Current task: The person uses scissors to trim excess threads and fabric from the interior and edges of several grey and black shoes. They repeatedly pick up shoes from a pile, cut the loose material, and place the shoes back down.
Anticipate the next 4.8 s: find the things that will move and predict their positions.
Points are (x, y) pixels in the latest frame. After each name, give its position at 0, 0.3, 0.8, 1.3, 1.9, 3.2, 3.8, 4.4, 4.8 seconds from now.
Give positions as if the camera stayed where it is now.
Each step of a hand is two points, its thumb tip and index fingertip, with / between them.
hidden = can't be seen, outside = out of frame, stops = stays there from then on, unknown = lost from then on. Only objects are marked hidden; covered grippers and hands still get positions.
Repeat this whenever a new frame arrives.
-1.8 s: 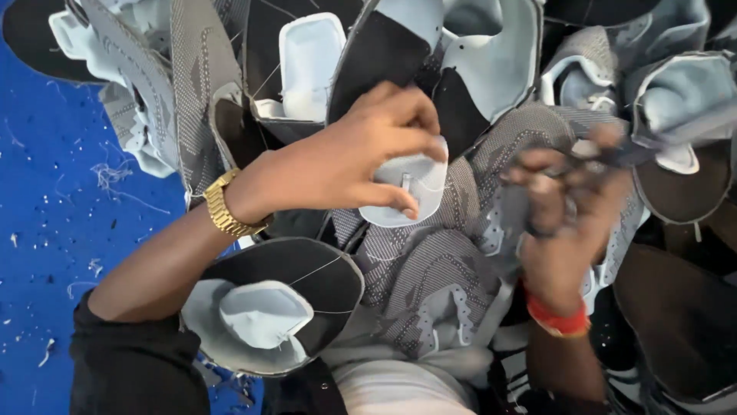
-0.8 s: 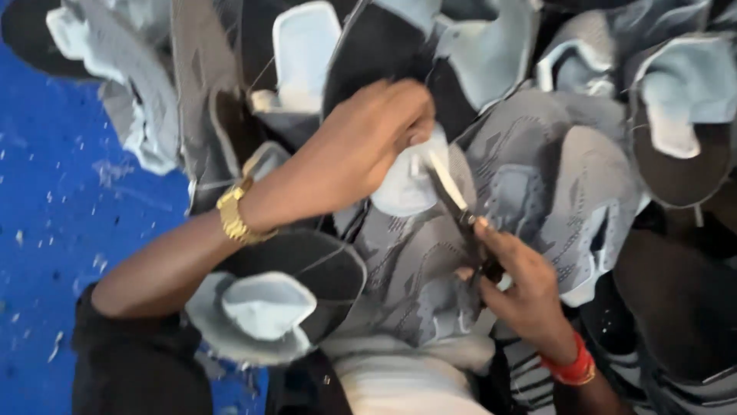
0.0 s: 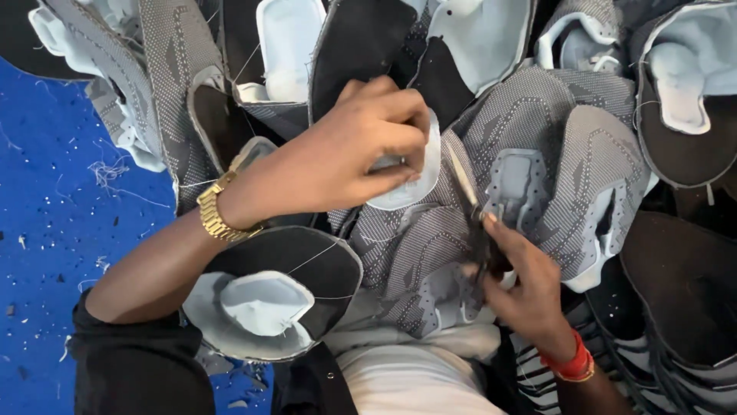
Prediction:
black-handled scissors: (476, 216) (458, 224) (451, 225) (455, 208) (477, 157) (452, 153) (476, 125) (471, 117) (471, 108)
grey and black shoe upper: (420, 63) (417, 66) (413, 68) (424, 66) (399, 52) (414, 50) (425, 59) (421, 62) (419, 58)
left hand: (409, 180)/(402, 173) (407, 176)/(398, 162) (414, 195)/(403, 172) (302, 77)/(304, 30) (303, 43)/(290, 47) (395, 43)/outside (424, 55)/(413, 36) (423, 65)/(403, 48) (421, 57)/(399, 43)
right hand: (483, 268)/(490, 217) (469, 269)/(472, 222) (468, 255)/(464, 222) (469, 256)/(466, 209) (469, 200)/(501, 153) (455, 218)/(470, 157) (474, 170)/(494, 124) (472, 158)/(488, 118) (479, 157)/(490, 116)

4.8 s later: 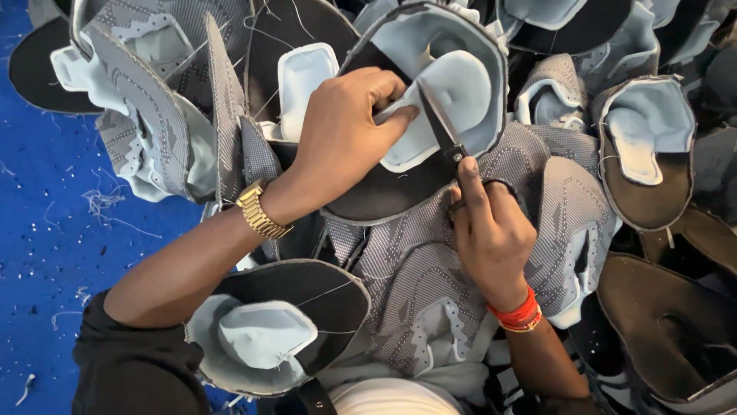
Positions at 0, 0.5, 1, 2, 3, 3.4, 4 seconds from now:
black-handled scissors: (456, 154) (472, 160) (519, 128) hidden (516, 129) (523, 139) (579, 171)
grey and black shoe upper: (415, 113) (412, 112) (417, 120) (397, 208) hidden hidden hidden
left hand: (416, 112)/(399, 100) (411, 113)/(398, 98) (381, 102)/(384, 88) (369, 162)/(365, 131) outside (403, 118)/(417, 56) (473, 120)/(481, 84)
right hand: (463, 196)/(472, 161) (474, 205)/(491, 162) (465, 180)/(486, 146) unknown

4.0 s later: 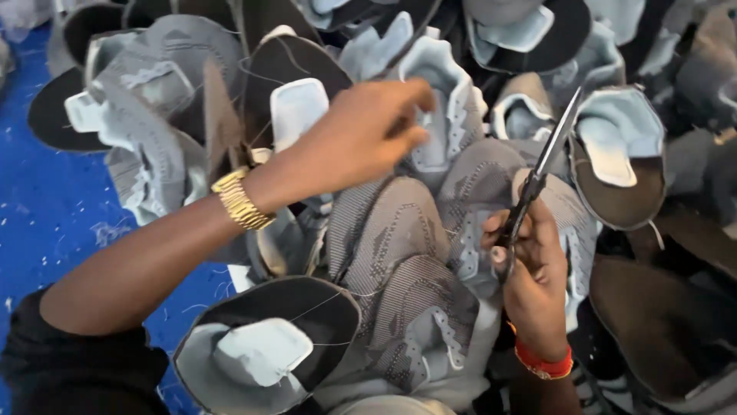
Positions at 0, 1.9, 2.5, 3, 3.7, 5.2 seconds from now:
black-handled scissors: (533, 184) (533, 283) (444, 182) (408, 128) (374, 83) (379, 78)
grey and black shoe upper: hidden (569, 72) (482, 81) (469, 44) (522, 78) (522, 78)
left hand: (428, 144)/(432, 113) outside (303, 47)/outside (272, 4)/outside (260, 9)/outside (196, 30)/outside
right hand: (495, 250)/(522, 190) (520, 276)/(556, 255) (503, 232)/(408, 176) (467, 172)/(388, 146) (412, 129)/(366, 111) (385, 121)/(361, 97)

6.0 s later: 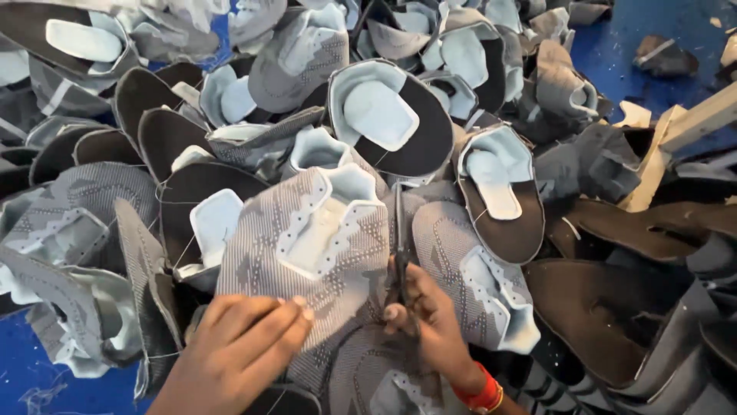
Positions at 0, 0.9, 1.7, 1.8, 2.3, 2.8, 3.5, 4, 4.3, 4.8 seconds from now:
black-handled scissors: (401, 263) (402, 277) (411, 291) (405, 289) (397, 285) (385, 290) (373, 289) (370, 284) (371, 280) (365, 271)
grey and black shoe upper: (305, 254) (301, 234) (312, 233) (306, 234) (304, 232) (312, 239) (306, 240) (315, 233) (319, 238) (301, 230)
left hand: (284, 346)/(305, 311) (313, 283)/(319, 254) (329, 287)/(342, 267) (323, 283)/(330, 274) (310, 267)/(323, 253) (295, 229)/(291, 221) (306, 226)/(299, 218) (270, 270)/(285, 236) (281, 257)/(284, 250) (253, 245)/(266, 220)
right hand: (394, 304)/(399, 258) (413, 322)/(413, 277) (409, 328)/(416, 284) (408, 330)/(415, 288) (403, 331)/(409, 288) (405, 329)/(391, 294) (417, 330)/(382, 285) (387, 325)/(379, 280) (394, 325)/(381, 275) (397, 312)/(371, 267)

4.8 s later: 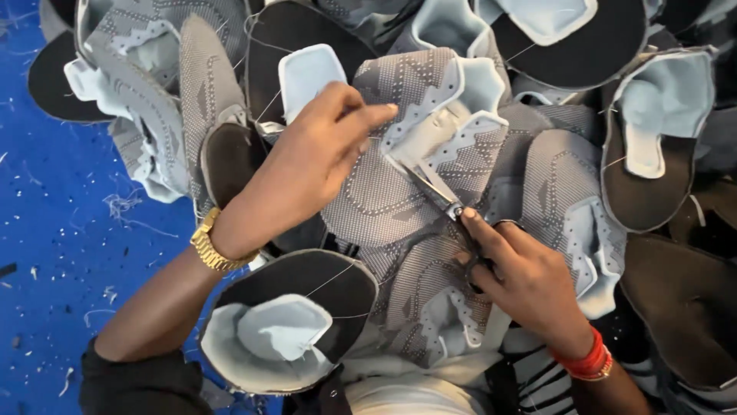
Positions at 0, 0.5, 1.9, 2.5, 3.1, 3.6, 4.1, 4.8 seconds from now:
grey and black shoe upper: (415, 144) (414, 138) (408, 143) (395, 136) (398, 146) (392, 145) (395, 141) (392, 138)
left hand: (357, 144)/(380, 120) (371, 167)/(369, 161) (357, 132)/(371, 118) (372, 142)/(385, 135) (379, 122)/(382, 118) (371, 147)/(374, 139) (367, 143)/(377, 139) (332, 120)/(320, 89)
right hand: (474, 264)/(467, 210) (481, 265)/(469, 207) (477, 260)/(455, 199) (482, 266)/(459, 205) (484, 264)/(459, 209) (482, 264)/(461, 206) (489, 264)/(463, 202) (470, 268)/(464, 221)

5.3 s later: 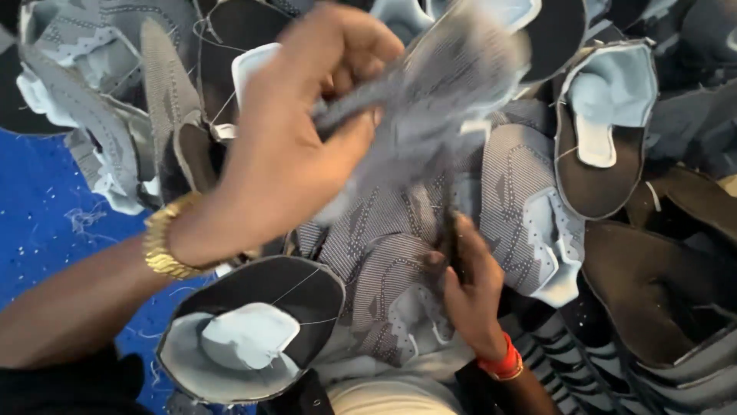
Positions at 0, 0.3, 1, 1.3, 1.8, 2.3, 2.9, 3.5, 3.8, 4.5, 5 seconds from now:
black-handled scissors: (450, 225) (494, 232) (461, 222) (448, 240) (431, 232) (425, 225) (427, 194) (430, 215) (447, 241) (451, 244) (443, 230)
grey and black shoe upper: (420, 110) (378, 111) (361, 161) (358, 165) (363, 162) (362, 153) (362, 165) (368, 180) (368, 180) (368, 185) (373, 181)
left hand: (369, 116)/(388, 51) (370, 228)/(380, 219) (371, 205)/(363, 191) (342, 197)/(358, 179) (355, 165)/(358, 155) (361, 162)/(354, 149) (346, 165)/(349, 151) (351, 141)/(326, 147) (345, 90)/(317, 101) (390, 171)/(394, 171) (408, 159)/(409, 150)
right hand: (455, 266)/(462, 220) (466, 267)/(506, 237) (473, 276)/(475, 228) (467, 289)/(465, 244) (466, 285)/(440, 231) (464, 275)/(437, 222) (464, 244)/(439, 195) (457, 262)/(446, 216) (459, 291)/(463, 246) (460, 299)/(469, 251) (460, 288)/(458, 234)

